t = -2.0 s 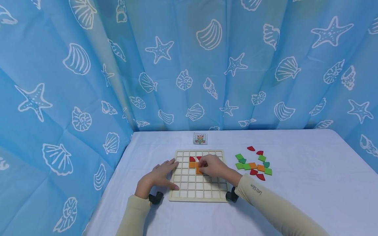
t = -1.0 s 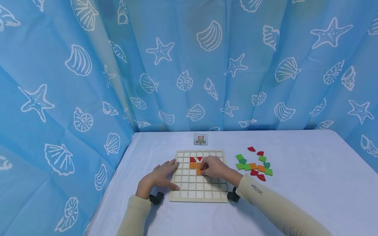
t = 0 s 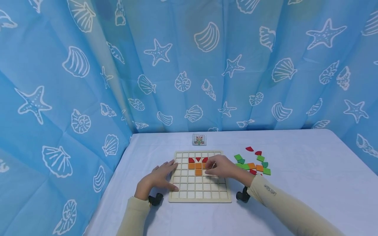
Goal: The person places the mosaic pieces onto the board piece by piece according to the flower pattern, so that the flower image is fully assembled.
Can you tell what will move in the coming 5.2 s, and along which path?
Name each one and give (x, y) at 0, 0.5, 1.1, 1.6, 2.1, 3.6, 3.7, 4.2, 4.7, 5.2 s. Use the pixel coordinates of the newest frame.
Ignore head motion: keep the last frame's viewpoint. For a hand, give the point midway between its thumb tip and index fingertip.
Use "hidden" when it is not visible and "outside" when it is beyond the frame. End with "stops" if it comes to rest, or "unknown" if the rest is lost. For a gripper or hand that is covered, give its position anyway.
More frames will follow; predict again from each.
teal quarter-circle tile: (241, 161) (241, 161) (241, 161) (241, 161) (241, 161) (239, 155) (239, 155) (225, 158) (211, 161) (198, 165)
right hand: (207, 169) (213, 167) (229, 166) (245, 161) (242, 160) (238, 153) (237, 153) (225, 156) (213, 161) (200, 164)

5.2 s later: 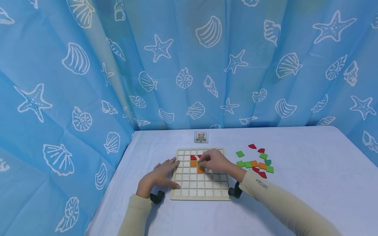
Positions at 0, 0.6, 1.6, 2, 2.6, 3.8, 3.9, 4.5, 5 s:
teal quarter-circle tile: (200, 163) (193, 168) stops
right hand: (202, 162) (195, 165) (195, 168) (197, 167) (212, 165) (247, 158) (251, 158) (266, 156) (267, 160)

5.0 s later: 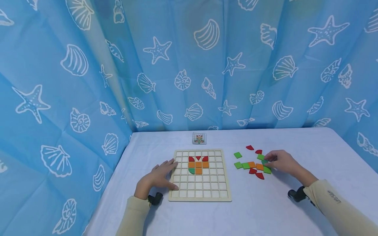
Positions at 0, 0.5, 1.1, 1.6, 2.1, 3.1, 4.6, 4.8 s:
teal quarter-circle tile: (265, 162) (265, 162) (266, 161) (265, 158) (264, 152) (239, 150) (212, 167) (211, 168)
right hand: (264, 161) (263, 161) (265, 162) (265, 159) (262, 152) (240, 147) (214, 162) (212, 163)

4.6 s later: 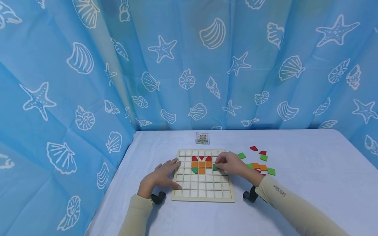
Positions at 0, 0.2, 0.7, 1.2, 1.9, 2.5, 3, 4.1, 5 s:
teal quarter-circle tile: (216, 167) (215, 168) (213, 170) (210, 171) stops
right hand: (217, 163) (216, 163) (215, 164) (213, 167) (212, 169) (212, 168) (213, 164) (235, 150) (239, 154)

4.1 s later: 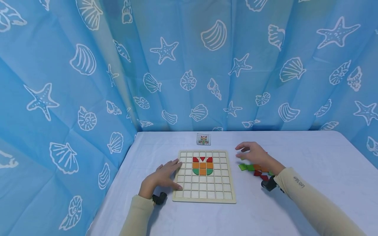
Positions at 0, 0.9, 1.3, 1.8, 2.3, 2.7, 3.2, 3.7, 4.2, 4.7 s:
light green square tile: (242, 157) (243, 156) (244, 156) (237, 153) (227, 157) (220, 161) (213, 167) (205, 175) (203, 178) (202, 179)
right hand: (236, 151) (240, 155) (241, 156) (235, 151) (227, 154) (220, 158) (214, 164) (207, 170) (205, 174) (205, 177)

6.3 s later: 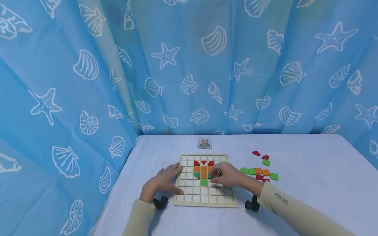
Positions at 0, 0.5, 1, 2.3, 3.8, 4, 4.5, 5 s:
right hand: (212, 177) (219, 171) (233, 163) (266, 154) (266, 155) stops

